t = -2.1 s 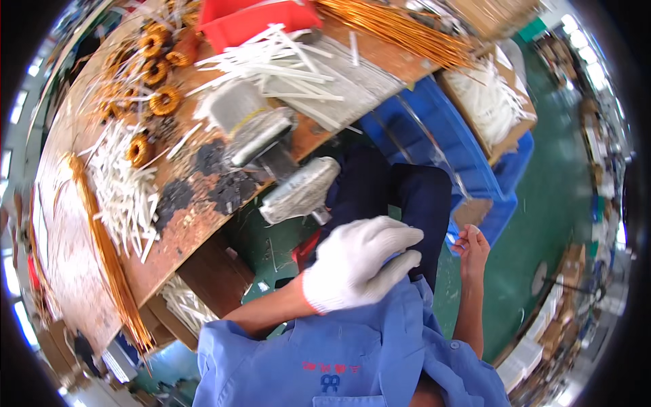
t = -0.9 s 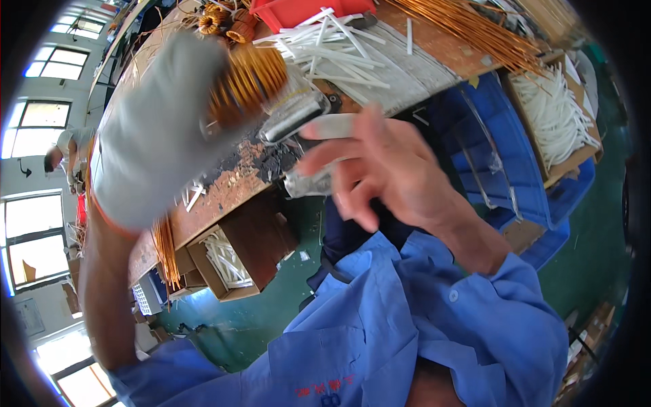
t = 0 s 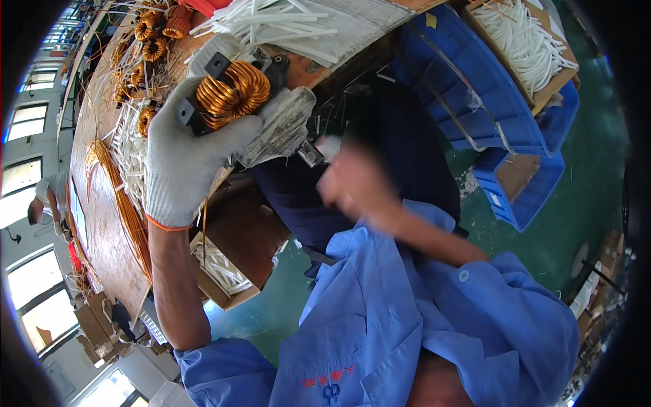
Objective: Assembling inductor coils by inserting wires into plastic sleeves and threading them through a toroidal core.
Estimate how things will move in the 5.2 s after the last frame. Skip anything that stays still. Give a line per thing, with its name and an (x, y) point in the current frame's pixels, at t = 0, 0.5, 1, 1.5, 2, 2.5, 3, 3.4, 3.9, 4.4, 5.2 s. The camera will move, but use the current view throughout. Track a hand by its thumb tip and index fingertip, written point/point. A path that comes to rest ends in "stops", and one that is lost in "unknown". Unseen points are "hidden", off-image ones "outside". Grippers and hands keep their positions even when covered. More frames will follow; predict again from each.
metal vise handle: (311, 155) (304, 164) (332, 142) (311, 151) stops
bundle of copper wires: (120, 214) (120, 214) (120, 214) (120, 214) (76, 263) (83, 240) (106, 200) (124, 197) (145, 173) (132, 215) (132, 215)
single copper wire: hidden hidden hidden hidden hidden (157, 227) (67, 186) hidden hidden hidden (412, 120)
left hand: (255, 121)/(230, 86) (252, 118)/(228, 80) (142, 175)/(132, 172) (111, 231)/(116, 234) (126, 213)/(137, 212) (115, 216)/(116, 212) (116, 171)/(122, 170) (114, 182)/(120, 186) (131, 128)/(133, 132) (191, 208)/(174, 176) (85, 180)/(90, 169)
right hand: (325, 187)/(316, 170) (332, 193)/(317, 157) (377, 122)/(367, 107) (421, 113)/(417, 91) (190, 248)/(165, 243) (117, 201)/(125, 198) (58, 186)/(58, 175) (68, 130)/(73, 116) outside outside (444, 154)/(428, 143)

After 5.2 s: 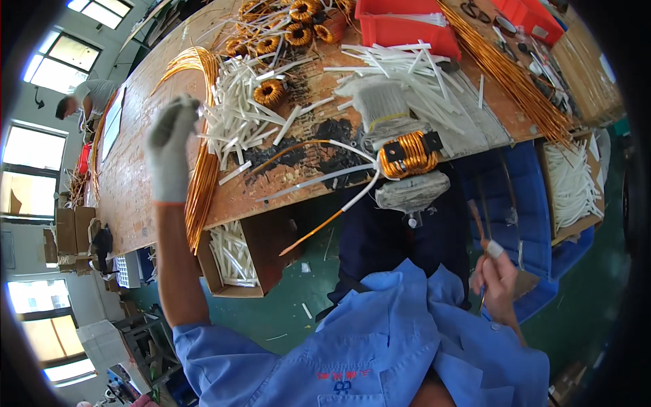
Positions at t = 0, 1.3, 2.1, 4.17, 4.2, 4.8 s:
single copper wire: (478, 224) (399, 281) (409, 278) (379, 122) stops
white plastic sleeve: hidden (368, 288) (384, 282) (396, 141) (397, 142) (400, 151)
left hand: (186, 105)/(194, 98) (396, 290)/(398, 274) (393, 297)/(401, 281) (382, 187)/(373, 172) (381, 189)/(370, 170) (351, 103)/(375, 65)
right hand: (488, 257)/(480, 245) (422, 282)/(418, 274) (434, 280)/(436, 270) (427, 190)/(435, 200) (427, 190)/(435, 200) (421, 196)/(437, 210)

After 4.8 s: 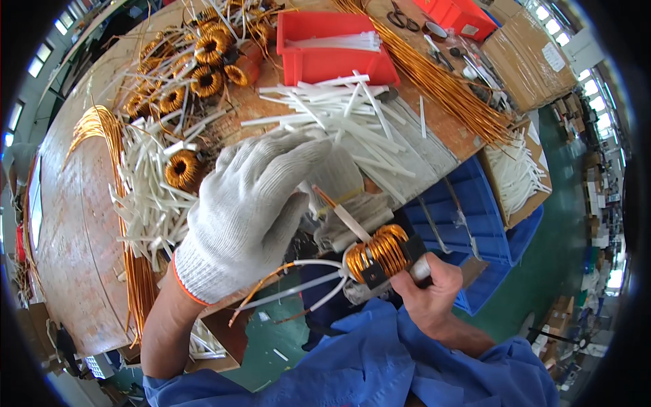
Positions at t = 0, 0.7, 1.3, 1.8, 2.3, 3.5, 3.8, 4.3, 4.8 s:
single copper wire: (325, 197) (322, 205) (408, 277) (411, 275) (383, 268) (389, 272) (380, 315) (335, 200) (392, 169)
white plastic sleeve: (352, 223) (348, 227) (359, 233) (337, 257) (337, 274) hidden hidden hidden hidden
left hand: (294, 199)/(322, 146) (302, 214)/(329, 160) (334, 240)/(362, 211) (306, 293)/(312, 279) (337, 286)/(326, 272) (324, 248)/(325, 203) (395, 262)/(363, 220) (350, 256)/(352, 227) (335, 243)/(344, 232)
right hand: (386, 270)/(405, 278) (390, 271)/(404, 276) (387, 269)/(401, 273) (402, 275)/(395, 268) (384, 276)/(386, 281) (396, 290)/(409, 288) (390, 344)/(407, 345) (349, 176)/(356, 166) (399, 252)/(386, 244)

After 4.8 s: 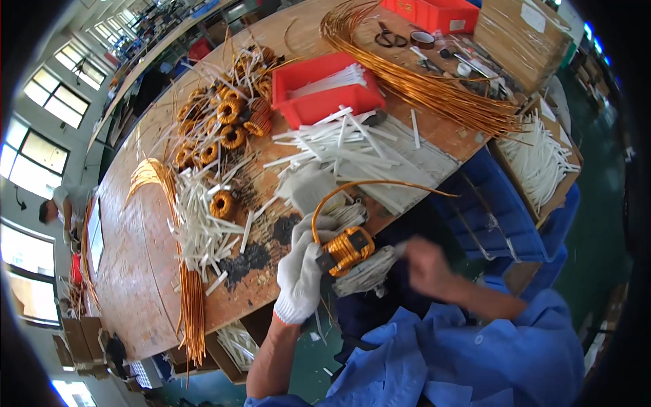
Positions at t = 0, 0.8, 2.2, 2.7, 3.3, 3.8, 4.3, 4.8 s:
single copper wire: (366, 183) (407, 167) hidden (278, 105) (338, 208) (285, 147) (422, 341) (304, 97)
hook tool with gray handle: (374, 118) (372, 120) (411, 307) (383, 294) (401, 301) (405, 314) (460, 386) (439, 352)
left hand: (318, 244)/(337, 239) (313, 247)/(326, 249) (323, 151)/(322, 159) (299, 118)/(314, 122) (305, 153)/(329, 146) (268, 171)/(297, 151) (413, 314)/(411, 282) (309, 110)/(312, 180)
right hand: (412, 260)/(397, 253) (382, 124)/(376, 119) (419, 331)/(409, 310) (395, 300)/(384, 294) (401, 318)/(404, 312) (404, 315)/(405, 324) (466, 392)/(456, 400) (445, 355)/(435, 364)

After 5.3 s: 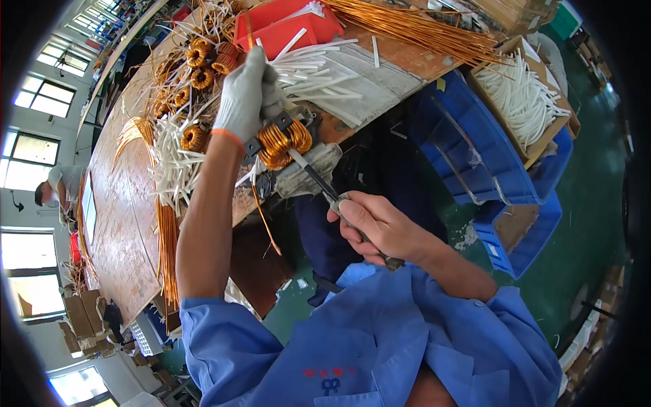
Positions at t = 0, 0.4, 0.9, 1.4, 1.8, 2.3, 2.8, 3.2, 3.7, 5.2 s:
single copper wire: (249, 31) (346, 227) outside (304, 131) (379, 240) (301, 6) (321, 45) (333, 233) (372, 274) hidden
hook tool with gray handle: (334, 201) (431, 305) (356, 234) (315, 213) (449, 313) (322, 236) (320, 261) (304, 168) (299, 201) (276, 214)
left hand: (259, 47)/(267, 79) (295, 111)/(261, 70) outside/(237, 35) (292, 64)/(277, 89) (354, 225)/(338, 195) (294, 15)/(289, 48) (351, 86)/(331, 159) (361, 277)/(383, 249) (272, 152)/(277, 115) (231, 67)/(238, 94)
right hand: (337, 200)/(330, 221) (451, 317)/(435, 335) (378, 241)/(363, 265) (337, 200)/(323, 232) (467, 316)/(455, 334) (351, 221)/(337, 253) (341, 260)/(340, 285) (306, 177)/(296, 192) (289, 202)/(284, 216) (296, 201)/(272, 209)

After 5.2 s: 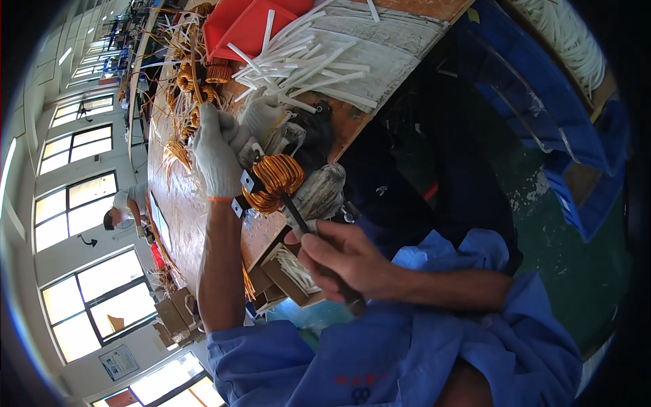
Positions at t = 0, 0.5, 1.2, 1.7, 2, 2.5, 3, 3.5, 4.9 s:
single copper wire: hidden (316, 220) (304, 234) (314, 193) (467, 216) (453, 232) (497, 215) (498, 218) (410, 220)
hook tool with gray handle: (305, 232) (401, 277) outside stops
white plastic sleeve: hidden hidden hidden hidden hidden hidden (524, 160) hidden (434, 225)
left hand: (204, 106)/(225, 128) (286, 173)/(266, 154) (281, 152)/(282, 144) (384, 227)/(406, 195) (414, 224)/(424, 205) (411, 240)/(414, 230) (468, 221)/(481, 206) (479, 222)/(486, 214) (385, 224)/(400, 210)
right hand: (305, 241)/(289, 245) (416, 296)/(396, 303) (342, 235)/(351, 224) (415, 224)/(427, 220) (502, 223)/(510, 228) (332, 94)/(336, 79) (555, 186)/(540, 171) (520, 219)/(519, 202) (449, 231)/(454, 212)

